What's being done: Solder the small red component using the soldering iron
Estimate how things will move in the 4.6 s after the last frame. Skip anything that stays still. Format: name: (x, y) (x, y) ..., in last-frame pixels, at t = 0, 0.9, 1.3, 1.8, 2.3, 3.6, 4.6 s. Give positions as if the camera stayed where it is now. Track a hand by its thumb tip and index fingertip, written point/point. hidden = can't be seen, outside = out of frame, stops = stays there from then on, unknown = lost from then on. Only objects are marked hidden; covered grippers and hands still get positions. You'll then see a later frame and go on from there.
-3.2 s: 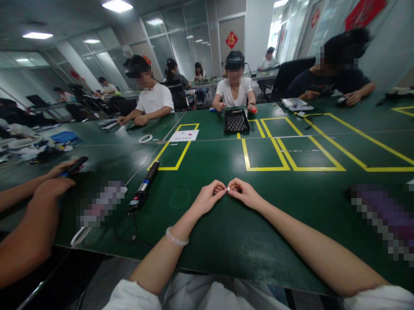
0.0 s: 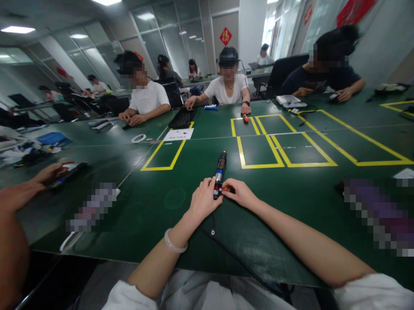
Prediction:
black and blue corded soldering iron: (219, 175) (197, 179) (156, 184) (140, 184) (139, 188) stops
left hand: (220, 196)/(217, 178) (195, 199)/(194, 182) (155, 203)/(150, 190) (139, 203)/(135, 195) (167, 188)/(166, 186) (219, 190)/(221, 183) (220, 193)/(222, 188)
right hand: (223, 192)/(223, 190) (222, 196)/(219, 193) (222, 196)/(219, 196) (222, 196)/(219, 196) (222, 195)/(224, 199) (223, 193)/(222, 190) (223, 192)/(222, 189)

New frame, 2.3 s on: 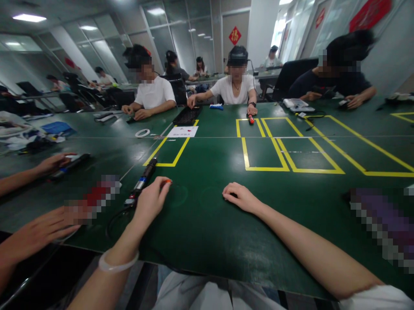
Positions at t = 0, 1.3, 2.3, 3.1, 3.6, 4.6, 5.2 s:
left hand: (170, 185)/(169, 183) (223, 191)/(225, 183) (223, 193)/(226, 189) stops
right hand: (225, 196)/(226, 200) (226, 194)/(226, 191) (226, 193)/(226, 190) (228, 188)/(229, 193) (227, 193)/(227, 189) stops

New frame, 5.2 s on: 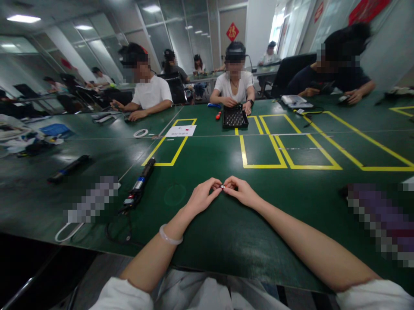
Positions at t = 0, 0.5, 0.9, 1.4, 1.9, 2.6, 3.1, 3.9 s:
black and blue corded soldering iron: (139, 183) (139, 183) (141, 182) (145, 183) (183, 178) (217, 175) stops
left hand: (221, 189)/(223, 186) (178, 183)/(177, 173) (142, 199)/(133, 188) (148, 200)/(141, 186) (187, 198)/(182, 181) (219, 198)/(217, 180) stops

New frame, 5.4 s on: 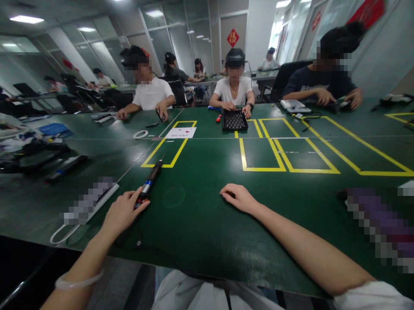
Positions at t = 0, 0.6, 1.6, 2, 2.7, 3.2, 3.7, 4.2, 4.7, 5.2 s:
black and blue corded soldering iron: (148, 184) (132, 184) stops
left hand: (148, 201)/(142, 189) (127, 201)/(124, 201) (221, 191)/(222, 187) (221, 191)/(220, 189) (221, 192)/(223, 190) (221, 191)/(223, 189) (221, 189)/(222, 192) (222, 191)/(222, 188) (221, 190)/(222, 189) (214, 185)/(216, 183)
right hand: (224, 194)/(221, 197) (223, 195)/(221, 197) (223, 196)/(221, 191) (223, 195)/(221, 189) (223, 193)/(224, 189) (224, 192)/(224, 190) (225, 186)/(225, 193) (223, 192)/(225, 188) stops

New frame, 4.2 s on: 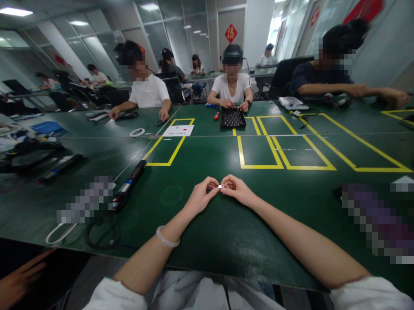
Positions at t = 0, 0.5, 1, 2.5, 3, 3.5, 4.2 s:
black and blue corded soldering iron: (129, 183) (129, 183) (129, 183) hidden (196, 173) (216, 174) (215, 173)
left hand: (220, 188)/(220, 186) (219, 188)/(219, 187) (212, 183)/(213, 180) unknown
right hand: (221, 190)/(222, 186) (221, 191)/(222, 188) (221, 192)/(221, 189) (220, 192)/(221, 190) (221, 191)/(222, 188) (220, 193)/(220, 191) (219, 195)/(215, 192)

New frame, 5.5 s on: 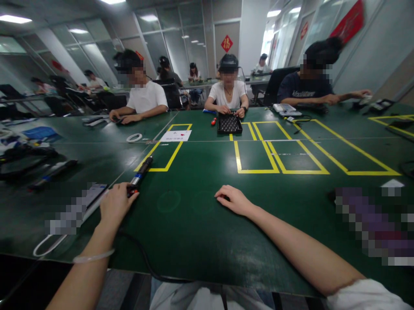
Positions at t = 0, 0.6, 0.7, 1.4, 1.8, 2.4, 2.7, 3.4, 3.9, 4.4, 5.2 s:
black and blue corded soldering iron: (138, 177) (136, 179) (136, 179) (136, 179) (136, 179) (136, 179) (136, 179) (139, 176) (147, 179) (202, 174) (216, 175)
left hand: (137, 191)/(131, 187) (198, 180)/(201, 178) (210, 183)/(214, 178) (218, 194)/(218, 190) (218, 192)/(219, 190) (218, 193)/(218, 190) (218, 192)/(218, 191) (141, 192)/(131, 180) (152, 194)/(144, 184) (204, 194)/(198, 182) (217, 197)/(213, 183)
right hand: (218, 200)/(216, 200) (219, 196)/(217, 195) (220, 194)/(218, 188) stops

